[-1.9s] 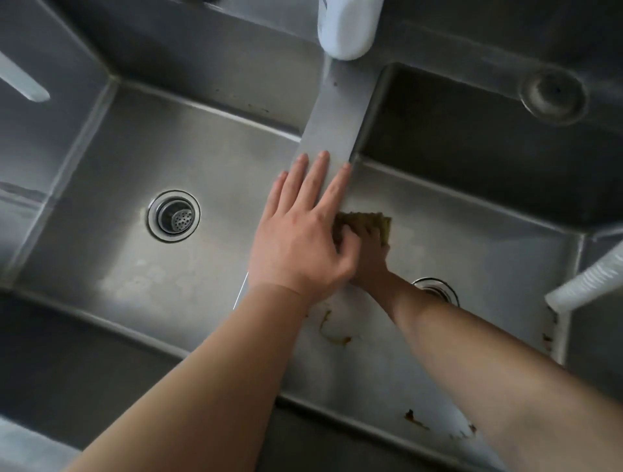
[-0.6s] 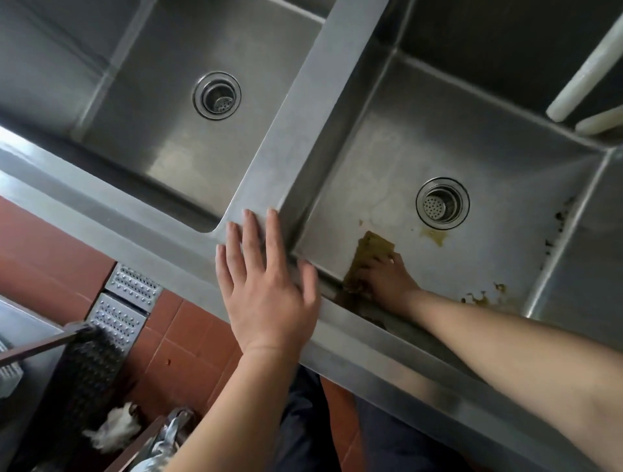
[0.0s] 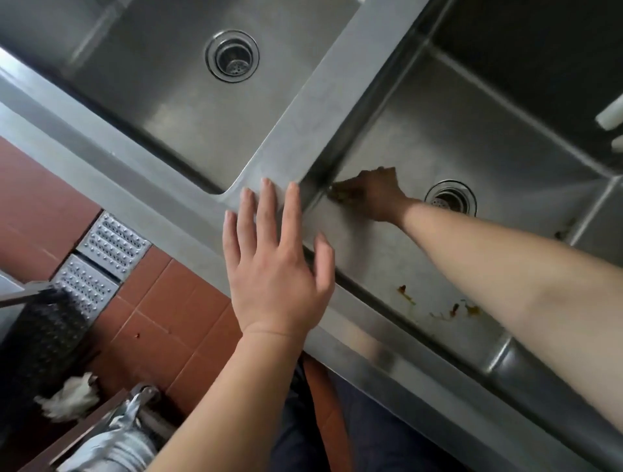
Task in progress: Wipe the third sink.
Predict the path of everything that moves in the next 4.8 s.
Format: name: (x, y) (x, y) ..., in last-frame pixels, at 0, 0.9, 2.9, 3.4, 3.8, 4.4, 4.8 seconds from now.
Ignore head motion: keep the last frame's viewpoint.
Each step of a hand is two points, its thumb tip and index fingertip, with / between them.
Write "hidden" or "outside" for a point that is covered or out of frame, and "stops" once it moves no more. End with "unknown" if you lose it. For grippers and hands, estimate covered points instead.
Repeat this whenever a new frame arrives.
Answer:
yellow cleaning cloth: (349, 189) (472, 295) hidden (489, 115) (589, 179) (617, 165) (575, 193)
left hand: (315, 232)/(286, 185) (328, 245)/(292, 188) unknown
right hand: (347, 197)/(341, 187) (498, 295)/(491, 268) outside outside outside outside outside

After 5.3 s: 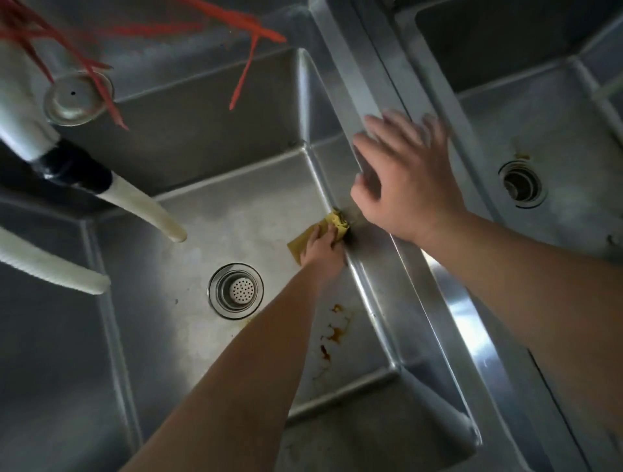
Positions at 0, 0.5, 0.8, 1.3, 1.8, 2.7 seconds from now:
yellow cleaning cloth: (317, 236) (347, 318) (348, 357) (288, 375) (218, 360) (218, 281)
left hand: (338, 242)/(332, 225) (360, 341)/(372, 322) (349, 388)/(367, 372) (288, 365)/(295, 355) (191, 347)/(209, 340) (235, 279)/(237, 272)
right hand: (361, 178)/(362, 145) (385, 458)/(389, 413) (396, 462)/(400, 435) (403, 456)/(404, 448) (363, 471)/(358, 429) (313, 337)/(320, 311)

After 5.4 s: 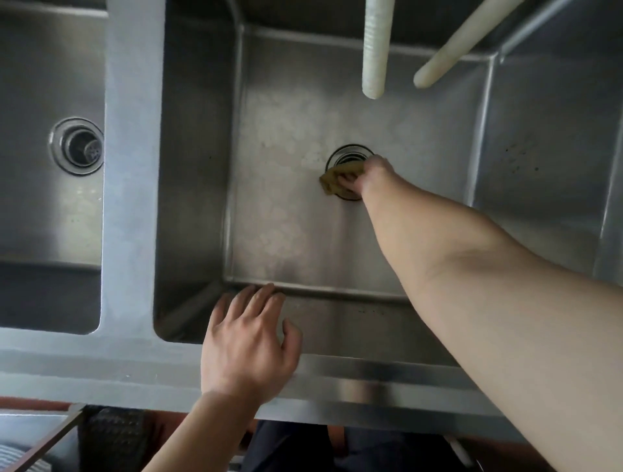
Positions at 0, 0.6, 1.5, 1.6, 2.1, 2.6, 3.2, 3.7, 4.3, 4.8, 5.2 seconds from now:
yellow cleaning cloth: (341, 178) (388, 249) (370, 230) (360, 184) (281, 167) (328, 187) (253, 139) (309, 144) (293, 111) (387, 151) (329, 178)
left hand: (284, 326)/(278, 309) (284, 323)/(277, 310) (285, 329)/(279, 307) (289, 326)/(281, 295) (209, 267)/(150, 213) (214, 274)/(183, 229) (212, 273)/(179, 235) (215, 273)/(172, 231) (218, 271)/(178, 235) (224, 272)/(183, 231) (220, 274)/(185, 238)
right hand: (367, 166)/(363, 165) (397, 241)/(392, 233) (369, 217)/(367, 199) (363, 179)/(365, 151) (302, 178)/(281, 170) (332, 176)/(314, 175) (270, 163)/(248, 139) (304, 164)/(311, 146) (291, 128)/(281, 99) (377, 183)/(403, 152) (348, 200)/(336, 185)

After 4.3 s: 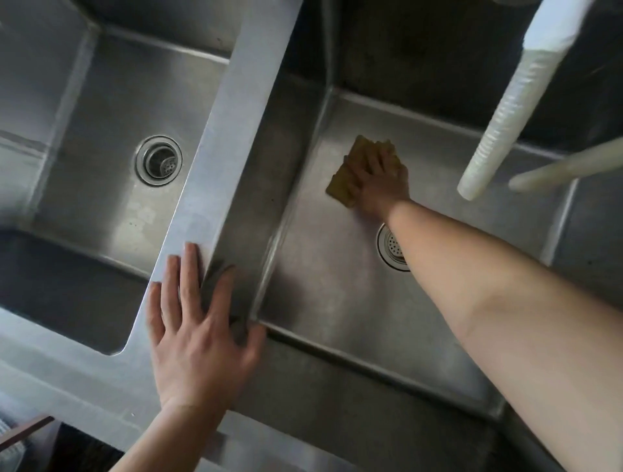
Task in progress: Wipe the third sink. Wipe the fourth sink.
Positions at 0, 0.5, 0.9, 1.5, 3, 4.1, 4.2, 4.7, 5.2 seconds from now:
yellow cleaning cloth: (359, 170) (447, 229) (381, 244) (547, 441) hidden outside outside outside outside
left hand: (252, 323)/(223, 274) (258, 326)/(230, 272) (253, 326)/(230, 279) (251, 335)/(237, 293) unknown
right hand: (353, 185)/(351, 157) (429, 259)/(464, 233) (396, 271)/(386, 251) (523, 451)/(537, 445) unknown

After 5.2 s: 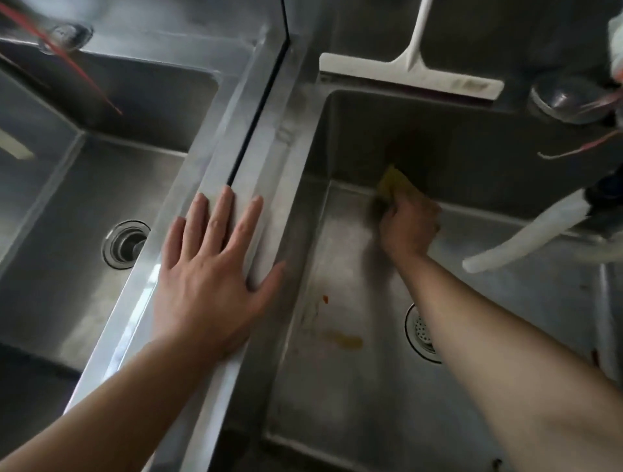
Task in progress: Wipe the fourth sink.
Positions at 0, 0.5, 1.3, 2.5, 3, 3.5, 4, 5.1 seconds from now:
yellow cleaning cloth: (398, 185) (361, 196) (318, 349) (257, 441) (352, 318) (381, 452) (286, 411) outside
left hand: (286, 258)/(256, 188) (278, 265)/(252, 200) (279, 263)/(253, 195) (278, 256)/(254, 196) (276, 257)/(253, 198) outside/(266, 422) outside outside/(613, 462)
right hand: (392, 208)/(397, 188) (321, 205)/(330, 187) (327, 384)/(293, 367) (270, 450)/(250, 444) (333, 328)/(333, 327) (391, 453)/(380, 447) (275, 442)/(270, 430) outside

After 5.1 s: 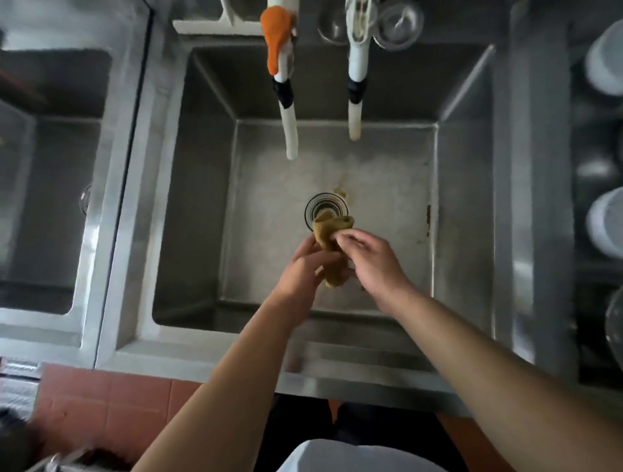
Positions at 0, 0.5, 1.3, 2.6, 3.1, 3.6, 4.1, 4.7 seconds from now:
yellow cleaning cloth: (333, 245) (300, 227) (322, 170) hidden (334, 154) (414, 144) (417, 178) (409, 262)
left hand: (337, 260)/(342, 234) (295, 222)/(297, 216) (341, 179)/(337, 173) unknown
right hand: (340, 236)/(329, 237) (395, 224)/(402, 195) (476, 178)/(480, 141) (478, 179)/(482, 145) (479, 181)/(482, 139) (477, 184)/(481, 144) (480, 180)/(483, 146) (409, 318)/(430, 279)

